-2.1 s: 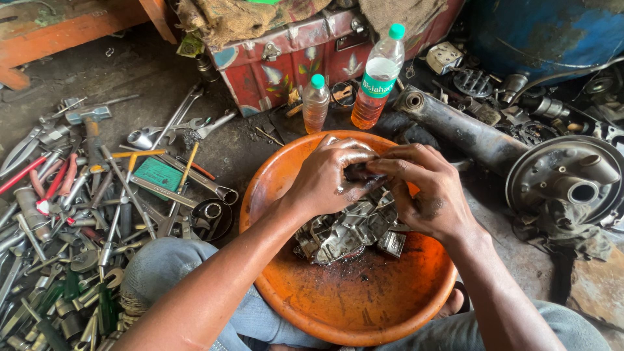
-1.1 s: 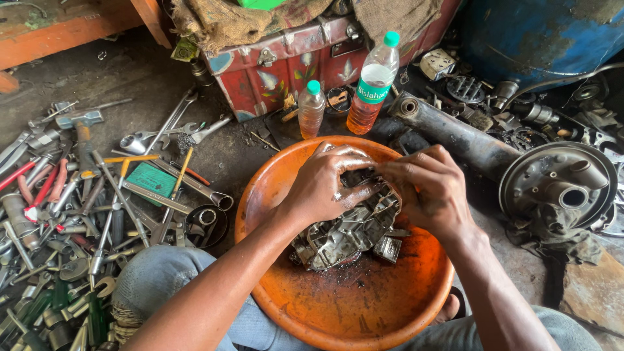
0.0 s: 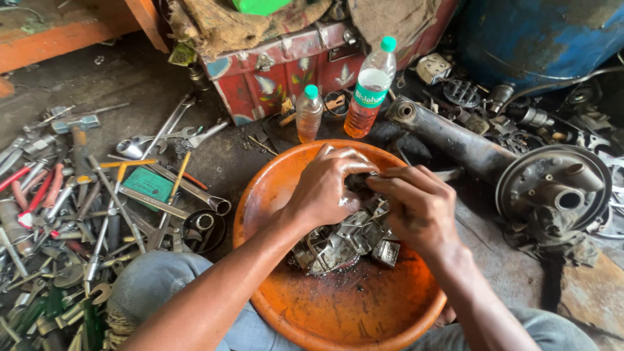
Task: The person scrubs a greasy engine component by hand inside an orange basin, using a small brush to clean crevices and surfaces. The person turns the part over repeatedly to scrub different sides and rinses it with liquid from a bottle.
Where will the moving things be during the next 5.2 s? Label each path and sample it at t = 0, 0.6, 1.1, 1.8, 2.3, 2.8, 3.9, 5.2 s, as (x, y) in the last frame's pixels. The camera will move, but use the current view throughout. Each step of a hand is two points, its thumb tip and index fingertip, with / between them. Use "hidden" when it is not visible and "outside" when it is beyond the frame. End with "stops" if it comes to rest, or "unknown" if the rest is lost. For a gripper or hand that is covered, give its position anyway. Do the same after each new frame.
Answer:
greasy metal engine casing: (346, 226) (344, 227) (342, 228) (338, 234) (317, 228) (294, 228) (274, 233) (289, 239)
left hand: (358, 199)/(371, 170) (370, 196)/(370, 173) (361, 199)/(365, 176) (364, 205)/(360, 172) (318, 204)/(314, 165) (306, 208)/(287, 160) (283, 206)/(272, 163) (296, 209)/(288, 161)
right hand: (400, 195)/(375, 182) (396, 183)/(379, 172) (390, 182)/(372, 176) (392, 195)/(366, 184) (355, 182)/(323, 176) (315, 182)/(286, 179) (293, 192)/(265, 185) (300, 194)/(268, 185)

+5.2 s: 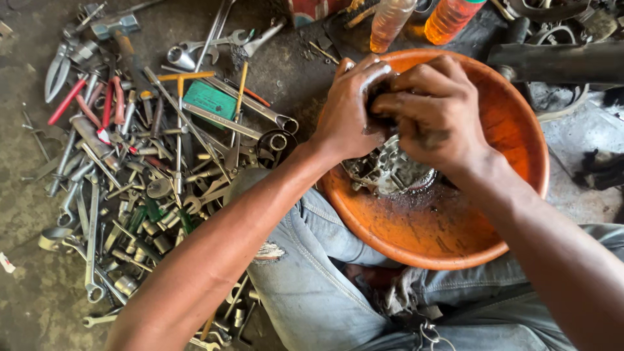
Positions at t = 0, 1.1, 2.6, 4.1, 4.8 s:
greasy metal engine casing: (388, 161) (409, 147) (460, 157) (458, 153) (456, 149)
left hand: (386, 125)/(383, 67) (392, 130)/(392, 97) (446, 137)/(471, 75) (472, 143)/(470, 75) (470, 144)/(465, 81)
right hand: (412, 114)/(380, 104) (453, 95)/(450, 87) (460, 102)/(451, 88) (474, 92)/(466, 91) (470, 86)/(463, 83)

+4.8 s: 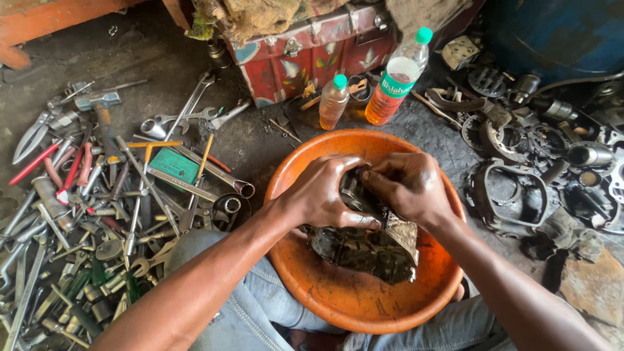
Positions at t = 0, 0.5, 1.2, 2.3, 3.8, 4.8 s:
small reddish scrubber: hidden hidden hidden hidden (370, 187) (386, 178)
left hand: (371, 226)/(368, 174) (369, 237)/(372, 163) (365, 236)/(366, 151) (361, 223)/(356, 149) (362, 219)/(353, 161) (370, 222)/(362, 165)
right hand: (371, 178)/(368, 175) (361, 189)/(369, 183) (352, 200)/(358, 191) (366, 211)/(376, 210) (376, 193)/(386, 198) (388, 182)/(397, 190)

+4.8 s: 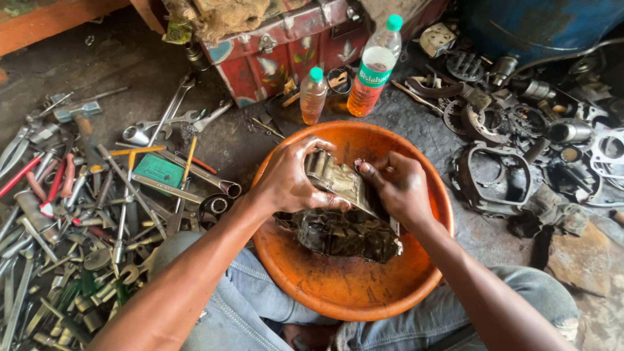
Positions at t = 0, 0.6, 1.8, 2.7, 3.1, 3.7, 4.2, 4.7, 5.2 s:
greasy metal engine casing: (345, 210) (347, 209) (344, 208) (340, 205) (344, 205) (332, 221) (326, 221) (315, 224) (320, 226)
small reddish scrubber: (360, 165) (370, 183) hidden (352, 169) (350, 153) (354, 173) (356, 167) hidden hidden
left hand: (343, 206)/(334, 152) (341, 203)/(331, 146) (339, 205)/(319, 128) (334, 196)/(310, 126) (338, 199)/(311, 134) (325, 174)/(322, 149) (324, 165)/(322, 176) (318, 160)/(287, 168) (312, 173)/(300, 168)
right hand: (362, 168)/(372, 175) (375, 188)/(372, 179) (356, 167)/(361, 136) (355, 177)/(359, 150) (351, 158)/(347, 142) (357, 179)/(346, 183) (351, 176)/(344, 183) (368, 190)/(374, 181) (372, 202)/(375, 195)

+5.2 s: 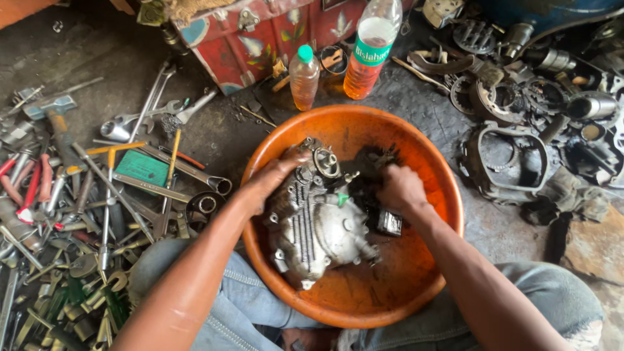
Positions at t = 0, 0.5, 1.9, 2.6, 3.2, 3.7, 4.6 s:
greasy metal engine casing: (318, 216) (330, 209) (330, 209) (328, 206) (330, 206) stops
left hand: (308, 160)/(295, 154) (309, 171)/(316, 168) (314, 172)/(303, 182) (313, 169)/(302, 192) (315, 167)/(303, 180) (315, 170)/(307, 174) (313, 173)/(295, 182)
right hand: (374, 188)/(377, 180) (322, 214)/(326, 212) (322, 217)/(325, 220) (323, 203)/(333, 203) (322, 203)/(330, 207) (320, 206)/(327, 195) (302, 267)/(320, 217)

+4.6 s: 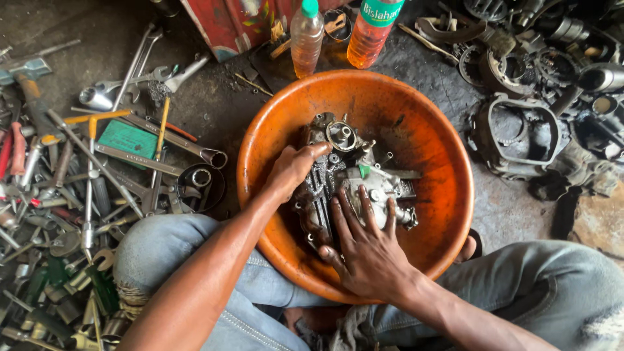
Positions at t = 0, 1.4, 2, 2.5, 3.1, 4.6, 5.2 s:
right hand: (319, 242)/(336, 192) (325, 215)/(336, 174) (330, 217)/(331, 176) (316, 241)/(329, 193) (299, 219)/(336, 175) (293, 209)/(345, 163) (305, 233)/(345, 180)

